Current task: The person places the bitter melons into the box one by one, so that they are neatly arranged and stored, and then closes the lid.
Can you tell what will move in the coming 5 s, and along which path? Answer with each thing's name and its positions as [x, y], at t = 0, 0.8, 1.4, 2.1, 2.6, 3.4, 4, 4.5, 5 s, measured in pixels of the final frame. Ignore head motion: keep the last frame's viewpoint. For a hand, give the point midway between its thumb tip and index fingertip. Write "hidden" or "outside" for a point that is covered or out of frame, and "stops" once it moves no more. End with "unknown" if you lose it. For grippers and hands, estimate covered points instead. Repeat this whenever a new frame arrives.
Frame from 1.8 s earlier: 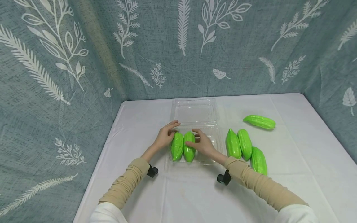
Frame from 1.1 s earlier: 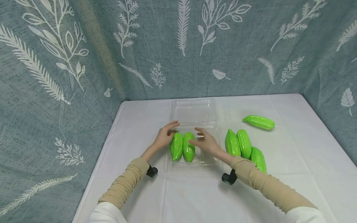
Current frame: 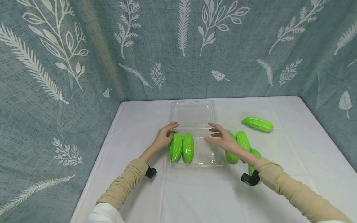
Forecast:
right hand: [199, 130] [214, 125] [225, 125] [235, 123] [240, 124] [241, 138] [242, 146] [242, 149] [243, 149]

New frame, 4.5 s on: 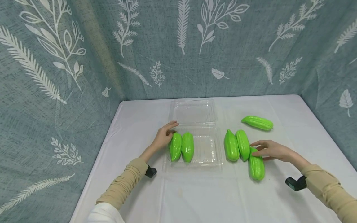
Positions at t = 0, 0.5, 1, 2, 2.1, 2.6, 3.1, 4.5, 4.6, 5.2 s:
green bitter melon: [257, 164] [257, 164] [257, 164] [258, 160] [258, 160] [260, 153] [259, 144] [242, 137] [240, 137] [230, 135]
right hand: [242, 149] [243, 149] [243, 149] [245, 145] [245, 144] [248, 138] [250, 130] [234, 124] [232, 124] [223, 122]

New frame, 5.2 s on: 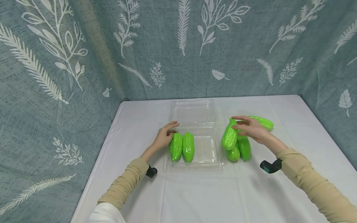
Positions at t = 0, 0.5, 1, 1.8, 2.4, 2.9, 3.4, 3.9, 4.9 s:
green bitter melon: [230, 135] [225, 135] [218, 134] [209, 135] [204, 139] [202, 144] [201, 145] stops
right hand: [224, 122] [218, 122] [212, 122] [202, 122] [197, 126] [195, 130] [194, 132] [192, 134] [192, 135]

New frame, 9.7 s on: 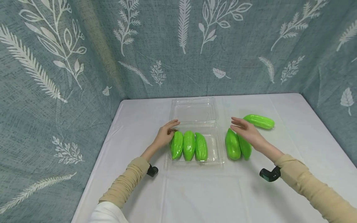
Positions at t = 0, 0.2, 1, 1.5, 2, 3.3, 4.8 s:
right hand: [223, 122] [228, 121] [238, 121] [236, 125] [234, 129] unknown

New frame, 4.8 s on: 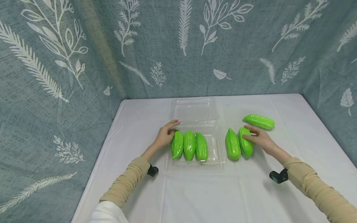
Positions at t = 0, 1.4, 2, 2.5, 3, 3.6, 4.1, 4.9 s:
green bitter melon: [246, 143] [250, 126] [240, 123] [236, 123] [232, 124] [227, 123] [223, 123] [220, 128]
right hand: [235, 130] [242, 114] [233, 112] [228, 112] [225, 112] [220, 111] [216, 111] [212, 116]

